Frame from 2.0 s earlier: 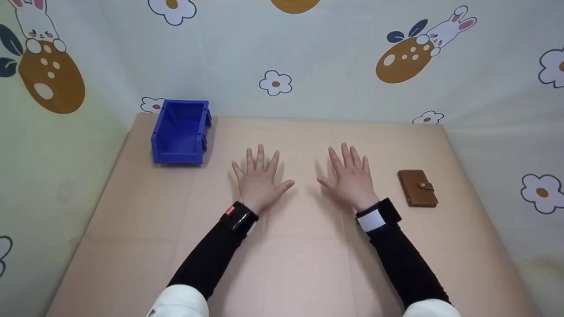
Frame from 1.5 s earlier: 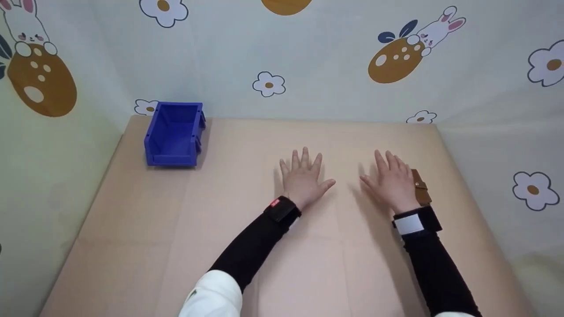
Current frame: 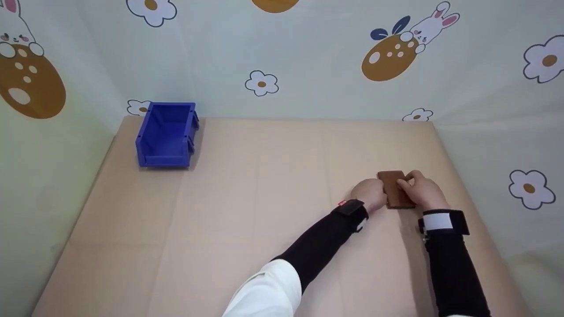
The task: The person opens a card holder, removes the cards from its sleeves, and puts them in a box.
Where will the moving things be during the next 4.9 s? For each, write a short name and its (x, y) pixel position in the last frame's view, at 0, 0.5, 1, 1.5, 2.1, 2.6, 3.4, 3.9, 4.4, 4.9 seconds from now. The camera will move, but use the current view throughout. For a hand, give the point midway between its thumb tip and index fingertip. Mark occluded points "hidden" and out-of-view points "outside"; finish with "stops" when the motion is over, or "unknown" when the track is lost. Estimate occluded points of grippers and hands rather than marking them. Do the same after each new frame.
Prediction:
brown leather card holder: (396, 189) (385, 185) (339, 171) (292, 173) (281, 181) (281, 181) (287, 179) stops
left hand: (377, 198) (369, 189) (322, 175) (278, 178) (266, 188) (266, 187) (273, 185) stops
right hand: (400, 183) (390, 184) (347, 173) (301, 174) (290, 180) (290, 180) (296, 178) (299, 173) (293, 179) (294, 179)

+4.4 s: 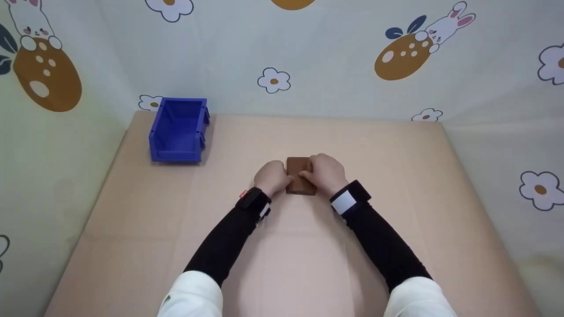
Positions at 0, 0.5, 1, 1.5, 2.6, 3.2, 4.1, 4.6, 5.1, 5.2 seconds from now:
left hand: (284, 182) (285, 182) (284, 181) (284, 181) (284, 182) (284, 182) (284, 182) (304, 174) (314, 187) (314, 187)
right hand: (303, 176) (304, 176) (306, 174) (306, 173) (324, 169) (328, 177) stops

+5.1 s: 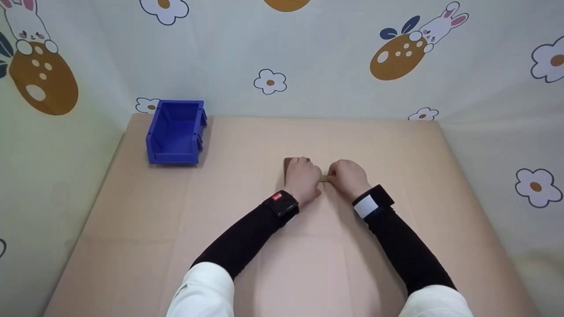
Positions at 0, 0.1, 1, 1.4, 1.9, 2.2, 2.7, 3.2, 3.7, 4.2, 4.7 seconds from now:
brown leather card holder: (298, 174) (298, 174) (297, 177) (294, 177) (287, 176) stops
left hand: (312, 187) (312, 187) (289, 177) (264, 178) (249, 185) (247, 188) (246, 186) stops
right hand: (324, 181) (325, 181) (324, 181) (324, 181) (325, 181) (324, 181) (324, 181) (317, 175) (304, 177) stops

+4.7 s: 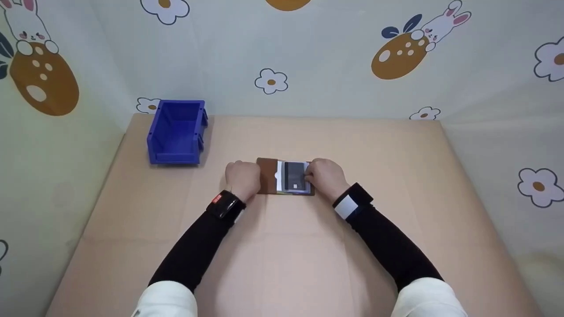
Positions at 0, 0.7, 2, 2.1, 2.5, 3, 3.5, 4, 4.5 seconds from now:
black chip card: (294, 175) (294, 175) (295, 176) (295, 176) (291, 175) (285, 175) (280, 173) (279, 164) (272, 150)
left hand: (249, 182) (274, 173) (279, 180) (279, 180) (276, 178) (269, 178) (264, 177) (262, 168) (254, 155)

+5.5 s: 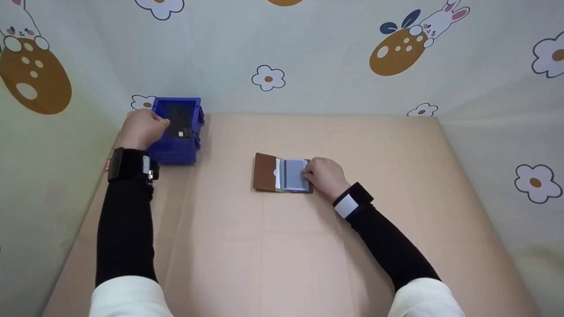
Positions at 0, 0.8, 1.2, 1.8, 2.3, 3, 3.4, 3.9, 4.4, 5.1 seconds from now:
black chip card: (178, 122) (173, 131) (176, 131) (177, 141) stops
left hand: (160, 129) (155, 135) (160, 137) (157, 137) (162, 136) (222, 144) (247, 159) (258, 174) (256, 178) (249, 179)

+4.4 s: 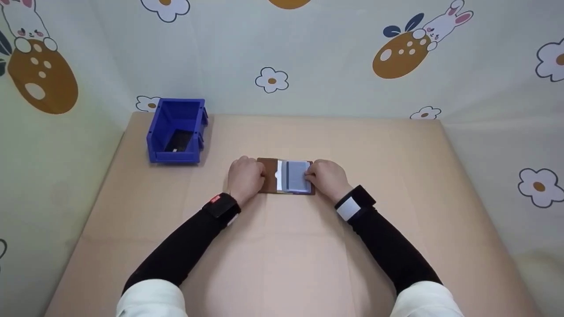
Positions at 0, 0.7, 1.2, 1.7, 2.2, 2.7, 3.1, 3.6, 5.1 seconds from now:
left hand: (258, 179) (251, 180) (251, 180) (250, 180) (250, 180) (252, 180) (253, 180) (274, 184) (269, 181)
right hand: (302, 179) (303, 178) (303, 175) (299, 179) (289, 179) (284, 180) (283, 179) (284, 180) (288, 179)

